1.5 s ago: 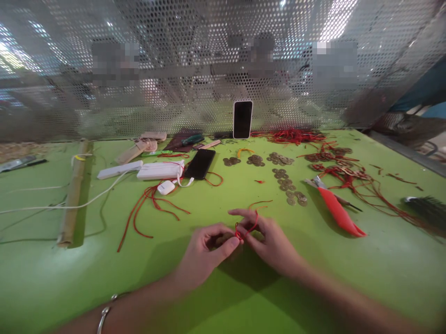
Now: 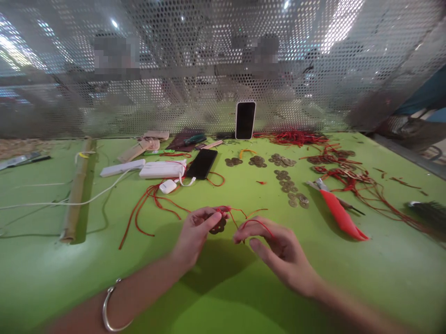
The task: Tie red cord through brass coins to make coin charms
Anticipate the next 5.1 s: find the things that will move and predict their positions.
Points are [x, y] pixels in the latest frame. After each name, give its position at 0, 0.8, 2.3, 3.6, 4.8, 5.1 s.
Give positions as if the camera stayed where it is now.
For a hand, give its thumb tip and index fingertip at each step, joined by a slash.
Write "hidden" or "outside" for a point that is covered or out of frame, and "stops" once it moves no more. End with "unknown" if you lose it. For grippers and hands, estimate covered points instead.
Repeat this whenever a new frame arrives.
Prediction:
brass coin charm with red cord: [219, 223] [217, 215] [227, 227] [229, 236] stops
left hand: [223, 215]/[221, 218] [225, 212]/[225, 212] [232, 226]/[233, 227] [237, 236]/[239, 238] [239, 240]/[240, 245] [238, 236]/[241, 240]
right hand: [251, 239]/[236, 239] [278, 246]/[274, 243] [247, 235]/[233, 230] [240, 231]/[237, 231] [241, 227]/[241, 229] [239, 230]/[238, 231]

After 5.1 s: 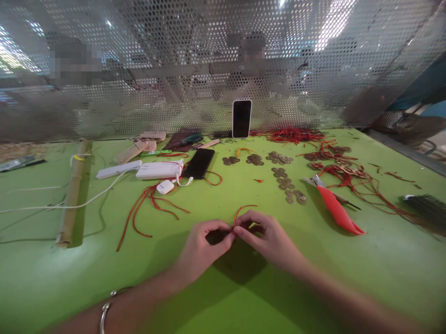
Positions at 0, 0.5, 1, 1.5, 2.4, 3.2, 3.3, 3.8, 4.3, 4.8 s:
brass coin charm with red cord: [226, 236] [226, 239] [228, 246] [232, 259] [223, 230] [217, 225] [217, 225] [228, 226] [230, 229] [225, 230]
left hand: [235, 235]/[238, 239] [237, 238]/[238, 243] [241, 250]/[242, 254] [245, 266]/[250, 270] [229, 220]/[230, 226] [224, 214]/[224, 221] [223, 213]/[223, 221] [232, 224]/[232, 227] [234, 228]/[234, 230] [233, 230]/[233, 230]
right hand: [236, 228]/[235, 230] [240, 222]/[240, 224] [248, 213]/[249, 217] [269, 196]/[269, 199] [238, 230]/[237, 235] [237, 237]/[239, 246] [237, 237]/[240, 246] [239, 222]/[232, 221] [237, 229]/[237, 234] [233, 237]/[233, 232]

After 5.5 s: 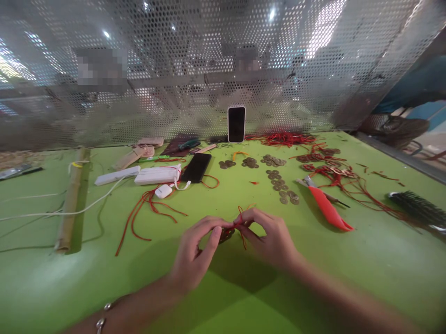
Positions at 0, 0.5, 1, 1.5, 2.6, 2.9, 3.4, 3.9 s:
brass coin charm with red cord: [229, 232] [236, 233] [233, 237] [227, 240] [222, 239] [211, 230] [217, 228] [217, 229]
left hand: [220, 229]/[232, 227] [227, 232]/[230, 222] [233, 233]/[234, 244] [233, 230]/[231, 242] [225, 228]/[226, 235] [217, 215]/[218, 219] [226, 221]/[225, 225] [227, 222]/[226, 226]
right hand: [240, 225]/[238, 227] [241, 229]/[239, 232] [238, 237]/[235, 237] [238, 232]/[226, 216] [232, 239]/[224, 234] [229, 247]/[224, 249] [245, 244]/[233, 247] [256, 227]/[243, 222]

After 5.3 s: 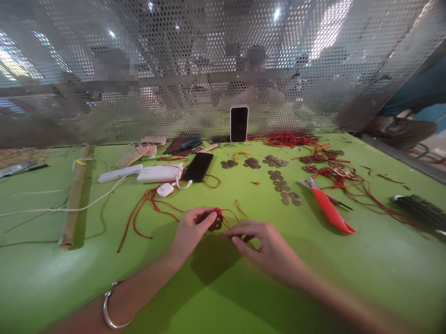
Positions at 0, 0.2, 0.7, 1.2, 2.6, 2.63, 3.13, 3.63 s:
brass coin charm with red cord: [216, 222] [216, 222] [217, 223] [221, 228] [227, 233] stops
left hand: [219, 213]/[219, 212] [218, 213]/[218, 211] [221, 213]/[221, 215] [226, 220]/[225, 224] [231, 231]/[232, 231] stops
right hand: [235, 240]/[220, 235] [236, 240]/[220, 235] [235, 245]/[219, 242] [243, 231]/[231, 226] [238, 235]/[232, 230] [238, 234]/[232, 230] [241, 233]/[232, 219] [239, 237]/[232, 221]

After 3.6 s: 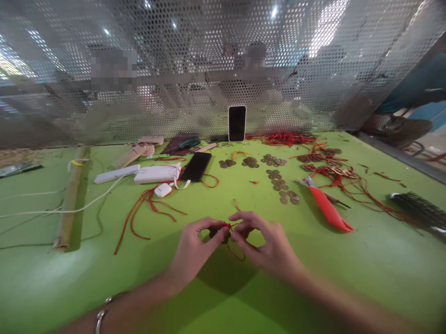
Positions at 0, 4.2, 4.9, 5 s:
brass coin charm with red cord: [224, 233] [233, 235] stops
right hand: [237, 237]/[230, 221] [228, 223]/[216, 224] [241, 225]/[237, 225] [241, 224]/[238, 225]

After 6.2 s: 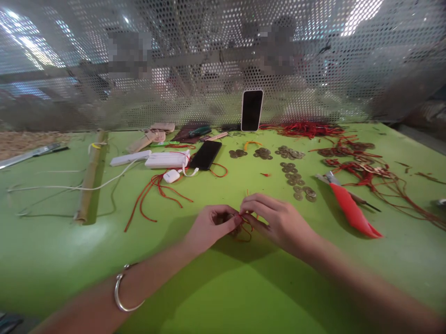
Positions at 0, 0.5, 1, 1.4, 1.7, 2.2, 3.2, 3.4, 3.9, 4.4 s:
brass coin charm with red cord: [234, 224] [234, 224] [235, 229] [236, 227] [237, 230] [237, 231] [236, 230] [236, 230] [238, 234] [230, 219]
left hand: [245, 219]/[241, 223] [245, 221]/[242, 224] [246, 227]/[245, 231] [245, 221]/[242, 226] [244, 223]/[243, 228] [246, 222]/[243, 226] [245, 222]/[243, 229] [245, 221]/[243, 228] [247, 230]/[246, 234] [238, 210]/[239, 218]
right hand: [246, 215]/[239, 213] [248, 213]/[239, 208] [253, 205]/[245, 202] [251, 210]/[245, 210] [256, 203]/[249, 201] [250, 212]/[244, 210] [250, 215]/[244, 213] [249, 219]/[242, 215] [254, 206]/[248, 206] [247, 215]/[246, 221]

